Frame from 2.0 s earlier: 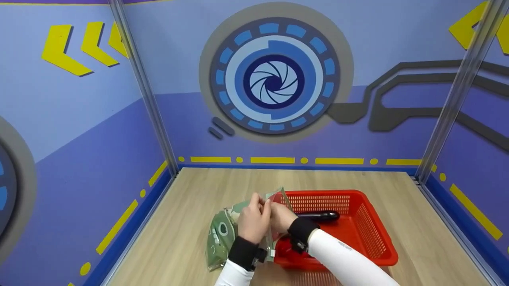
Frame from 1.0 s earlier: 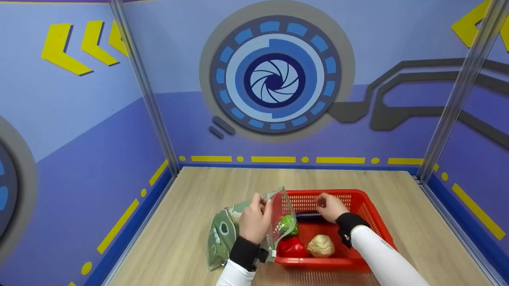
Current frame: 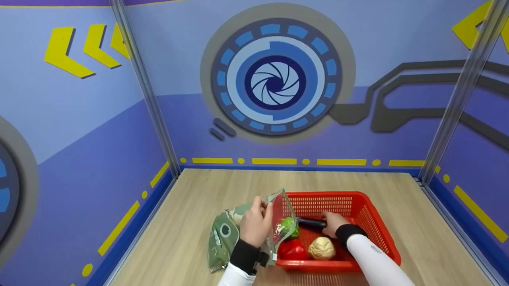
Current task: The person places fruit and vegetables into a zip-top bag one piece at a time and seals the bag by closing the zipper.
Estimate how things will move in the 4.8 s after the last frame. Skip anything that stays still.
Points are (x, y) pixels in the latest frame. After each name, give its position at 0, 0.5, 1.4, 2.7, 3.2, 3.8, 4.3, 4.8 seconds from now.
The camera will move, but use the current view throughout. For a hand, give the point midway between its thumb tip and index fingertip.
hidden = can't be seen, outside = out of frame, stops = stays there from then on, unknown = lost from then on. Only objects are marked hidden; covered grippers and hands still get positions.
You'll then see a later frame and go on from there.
dark purple eggplant: (317, 224) (320, 212) (306, 207) hidden hidden hidden hidden hidden
right hand: (325, 226) (327, 220) (312, 219) unknown

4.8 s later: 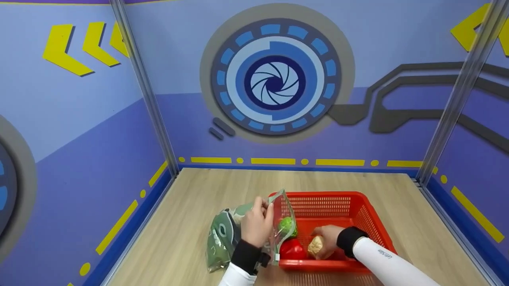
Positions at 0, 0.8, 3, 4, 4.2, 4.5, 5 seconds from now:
cream-colored round vegetable: (318, 247) (321, 228) hidden hidden hidden hidden hidden
right hand: (317, 250) (319, 232) unknown

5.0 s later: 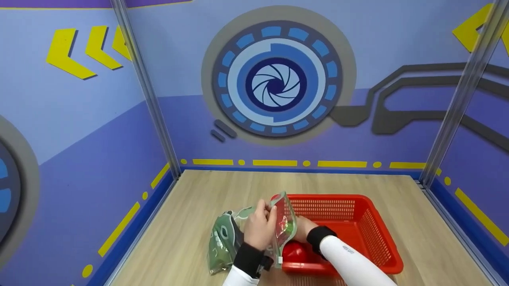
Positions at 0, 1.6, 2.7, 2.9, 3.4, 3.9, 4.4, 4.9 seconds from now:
bumpy green vegetable: (289, 229) (291, 217) hidden hidden hidden hidden hidden hidden
red bell pepper: (294, 252) (294, 252) (294, 252) (294, 252) (294, 252) (294, 252) (295, 252) (304, 237)
right hand: (288, 230) (286, 220) (270, 226) (272, 223) (309, 208) (301, 240) (291, 252) (303, 240)

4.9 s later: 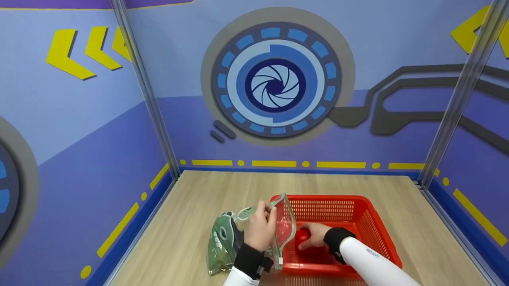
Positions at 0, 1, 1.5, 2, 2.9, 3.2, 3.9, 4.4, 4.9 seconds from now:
green patterned zip-top bag: (241, 234) (241, 235) (240, 235) (240, 234) (240, 231) (250, 219) stops
red bell pepper: (303, 238) (292, 211) hidden hidden (268, 220) (254, 208) stops
left hand: (277, 212) (276, 212) (276, 212) (275, 211) (264, 201) (242, 184) (242, 179) (261, 216) (249, 216)
right hand: (302, 240) (291, 208) (269, 223) unknown

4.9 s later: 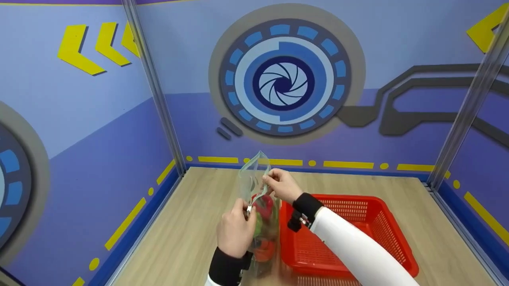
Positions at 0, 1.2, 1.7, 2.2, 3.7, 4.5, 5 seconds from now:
red bell pepper: (262, 203) hidden hidden (265, 210) stops
right hand: (267, 183) (249, 208) (251, 203) (256, 194) (271, 173) (282, 169) (260, 227)

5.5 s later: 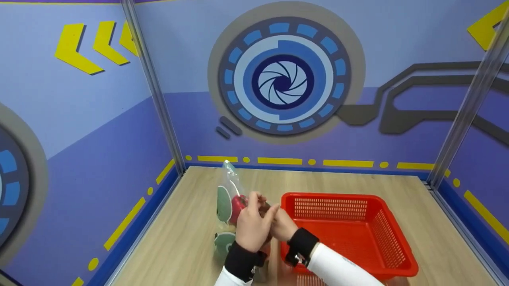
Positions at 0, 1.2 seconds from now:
green patterned zip-top bag: (238, 218) (251, 215)
red bell pepper: (239, 207) (251, 195)
left hand: (273, 206) (255, 211)

